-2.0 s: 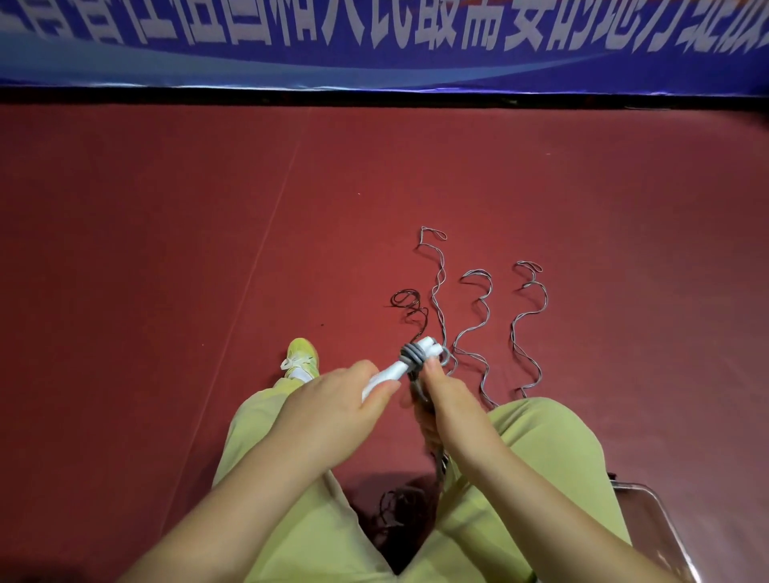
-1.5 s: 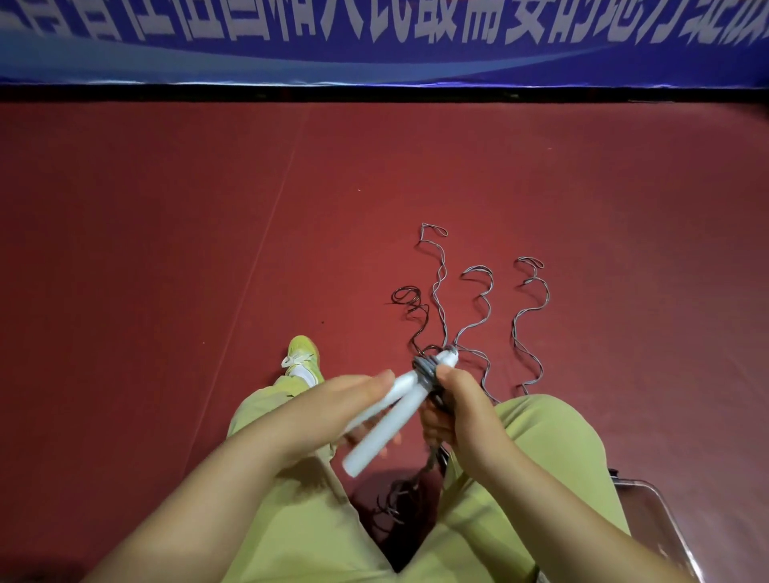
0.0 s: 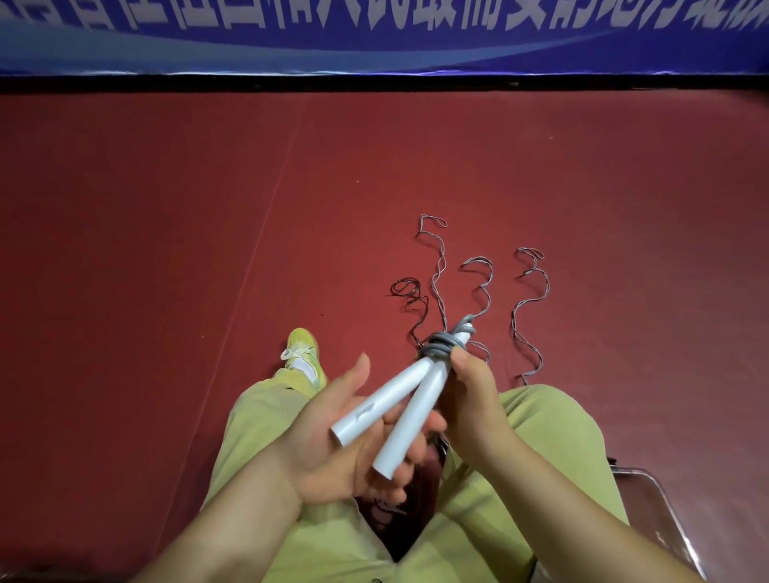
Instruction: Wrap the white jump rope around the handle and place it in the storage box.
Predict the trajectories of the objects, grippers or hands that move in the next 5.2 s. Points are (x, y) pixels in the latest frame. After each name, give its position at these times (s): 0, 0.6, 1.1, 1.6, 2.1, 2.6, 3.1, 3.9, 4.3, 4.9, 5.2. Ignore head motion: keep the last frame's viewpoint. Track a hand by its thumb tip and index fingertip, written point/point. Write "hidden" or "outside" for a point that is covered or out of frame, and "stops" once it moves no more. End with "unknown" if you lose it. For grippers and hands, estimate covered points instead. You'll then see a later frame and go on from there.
white-handled jump rope with gray cord: (421, 373) (398, 361) (411, 366) (421, 379) (408, 364) (419, 380) (410, 380) (403, 381) (428, 386) (406, 375) (406, 366)
left hand: (386, 356)/(448, 434) (388, 365)/(396, 406) (405, 391)/(384, 371) (388, 366)/(441, 442) (398, 369)/(395, 415) (413, 412)/(389, 413) (377, 369)/(415, 441) (389, 385)/(372, 385) (416, 384)/(408, 420) (385, 358)/(418, 420) (385, 353)/(404, 410)
right hand: (435, 355)/(420, 374) (414, 345)/(432, 396) (425, 336)/(422, 390) (441, 357)/(441, 373) (425, 345)/(437, 404) (424, 362)/(430, 390) (418, 355)/(425, 398) (407, 357)/(404, 405) (436, 385)/(433, 389) (421, 361)/(436, 399) (422, 354)/(423, 406)

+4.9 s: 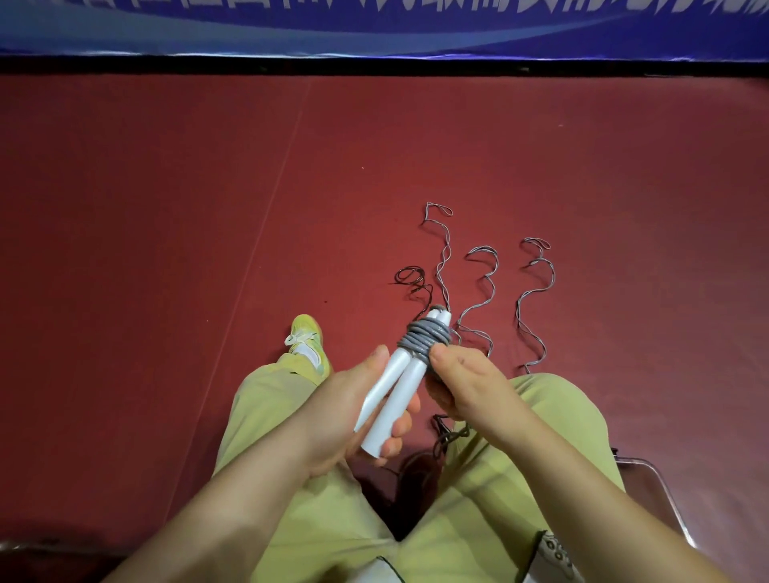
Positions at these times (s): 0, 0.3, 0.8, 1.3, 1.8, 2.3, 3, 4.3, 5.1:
white-handled jump rope with gray cord: (412, 358) (411, 349) (418, 358) (450, 354) (410, 349) (416, 359) (413, 362) (433, 366) (403, 342)
left hand: (391, 341)/(423, 402) (390, 336)/(409, 392) (418, 376)/(397, 370) (407, 348)/(469, 423) (386, 347)/(410, 404) (410, 372)/(393, 380) (384, 351)/(413, 421) (386, 349)/(465, 438) (373, 346)/(410, 403)
right hand: (427, 345)/(441, 383) (428, 337)/(427, 390) (421, 331)/(429, 394) (455, 337)/(438, 374) (421, 336)/(433, 381) (419, 339)/(416, 391) (425, 349)/(433, 392) (453, 380)/(397, 377) (416, 335)/(433, 390)

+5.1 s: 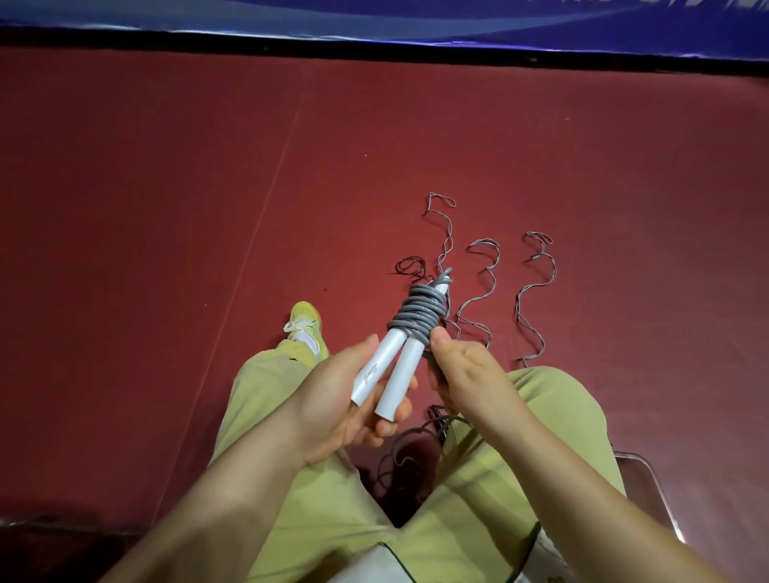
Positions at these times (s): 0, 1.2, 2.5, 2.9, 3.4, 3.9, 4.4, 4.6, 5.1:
white-handled jump rope with gray cord: (411, 329) (448, 354) (433, 349) (462, 345) (415, 324) (418, 343) (431, 357) (440, 361) (423, 350)
left hand: (380, 332)/(416, 391) (413, 339)/(490, 450) (427, 370)/(396, 393) (423, 331)/(517, 418) (394, 317)/(430, 383) (385, 336)/(380, 375) (432, 373)/(405, 387) (397, 337)/(457, 420) (385, 337)/(416, 401)
right hand: (425, 322)/(439, 378) (472, 424)/(433, 387) (422, 338)/(428, 377) (491, 370)/(431, 365) (425, 322)/(423, 381) (418, 322)/(411, 388) (440, 355)/(445, 375) (444, 383)/(422, 388) (435, 338)/(439, 384)

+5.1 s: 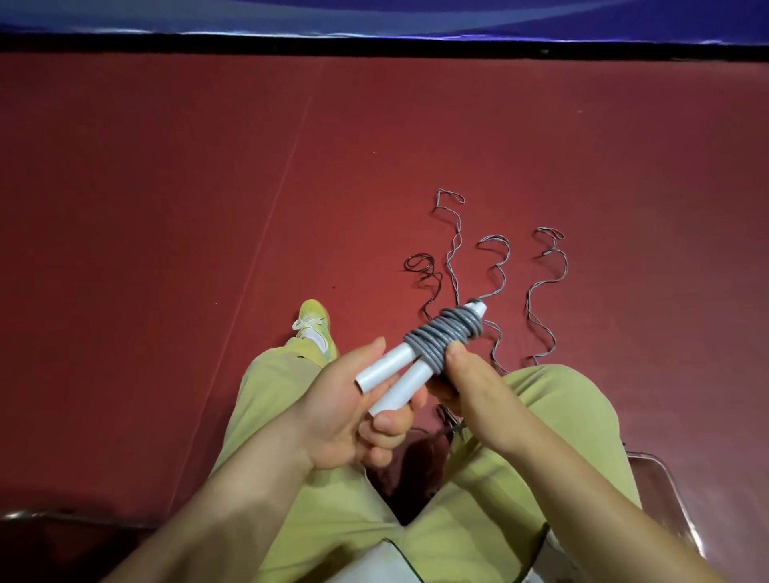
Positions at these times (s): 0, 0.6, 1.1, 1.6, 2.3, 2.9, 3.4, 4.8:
white-handled jump rope with gray cord: (428, 347) (421, 339) (431, 347) (449, 344) (412, 337) (414, 345) (443, 360) (426, 344)
left hand: (389, 335)/(420, 400) (403, 338)/(409, 393) (415, 381)/(379, 389) (410, 340)/(474, 427) (393, 322)/(406, 395) (405, 359)/(373, 372) (395, 330)/(461, 437) (422, 370)/(385, 373)
right hand: (440, 336)/(444, 382) (434, 325)/(428, 397) (418, 336)/(433, 387) (458, 365)/(434, 376) (418, 342)/(429, 395) (408, 336)/(421, 385) (453, 390)/(441, 373) (417, 325)/(418, 397)

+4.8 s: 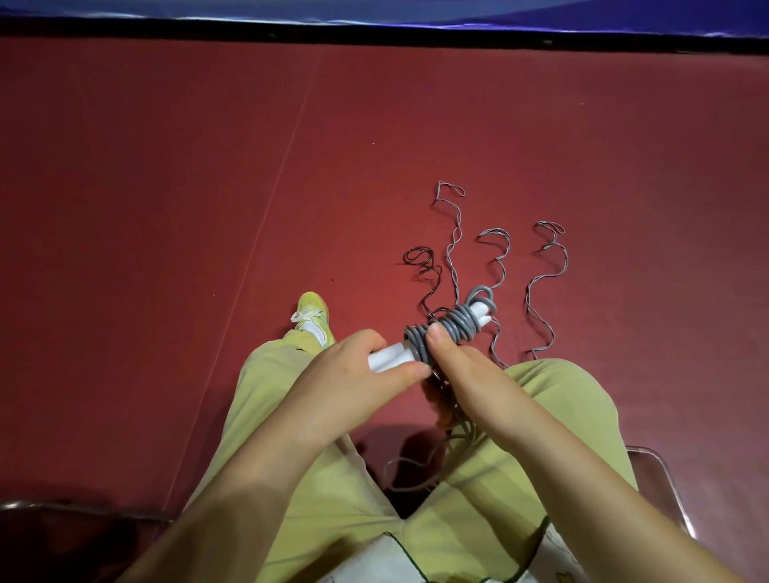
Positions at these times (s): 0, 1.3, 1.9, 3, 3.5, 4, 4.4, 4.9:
white-handled jump rope with gray cord: (429, 338) (422, 330) (438, 337) (407, 334) (418, 345) (442, 354) (437, 343) (422, 334)
left hand: (425, 364)/(386, 367) (406, 319)/(420, 396) (433, 354)/(382, 373) (403, 330)/(401, 384) (426, 371)/(390, 372) (431, 342)/(428, 401) (431, 377)/(410, 400) (419, 373)/(367, 384)
right hand: (420, 319)/(420, 391) (434, 333)/(438, 378) (435, 320)/(440, 373) (420, 325)/(420, 385) (419, 337)/(420, 393) (442, 349)/(446, 390) (441, 335)/(436, 381) (428, 328)/(437, 375)

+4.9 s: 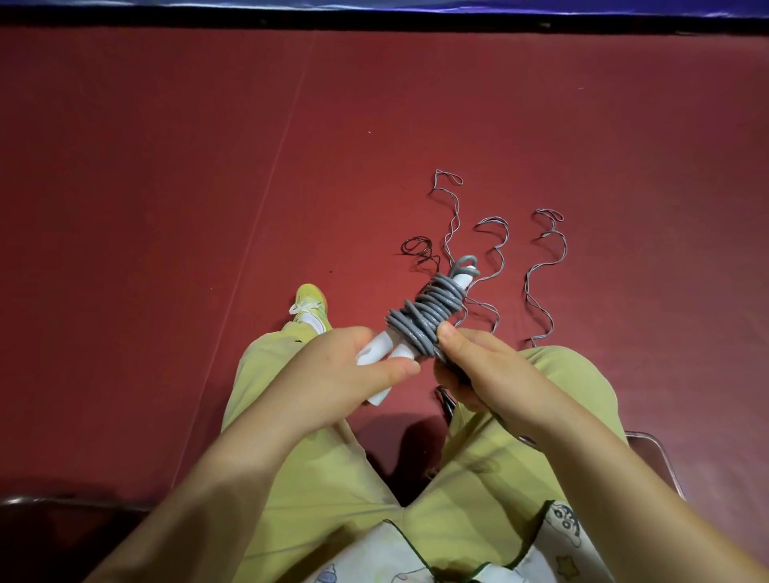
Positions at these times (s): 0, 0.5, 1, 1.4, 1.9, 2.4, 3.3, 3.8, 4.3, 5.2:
white-handled jump rope with gray cord: (419, 323) (423, 362) (415, 353) (419, 365) (410, 348) (400, 341) (408, 356) (400, 367) (398, 403) (400, 423)
left hand: (417, 362)/(365, 374) (421, 375)/(432, 427) (405, 338)/(402, 402) (418, 390)/(395, 390) (416, 384)/(420, 344) (411, 363)/(408, 343) (424, 367)/(417, 309) (413, 384)/(412, 310) (411, 428)/(426, 315) (417, 438)/(449, 342)
right hand: (426, 317)/(435, 364) (417, 360)/(424, 393) (415, 354)/(424, 391) (414, 378)/(435, 406) (453, 408)/(422, 369) (466, 358)/(452, 380) (484, 307)/(472, 294) (447, 301)/(437, 313) (436, 336)/(444, 350) (435, 364)/(417, 357)

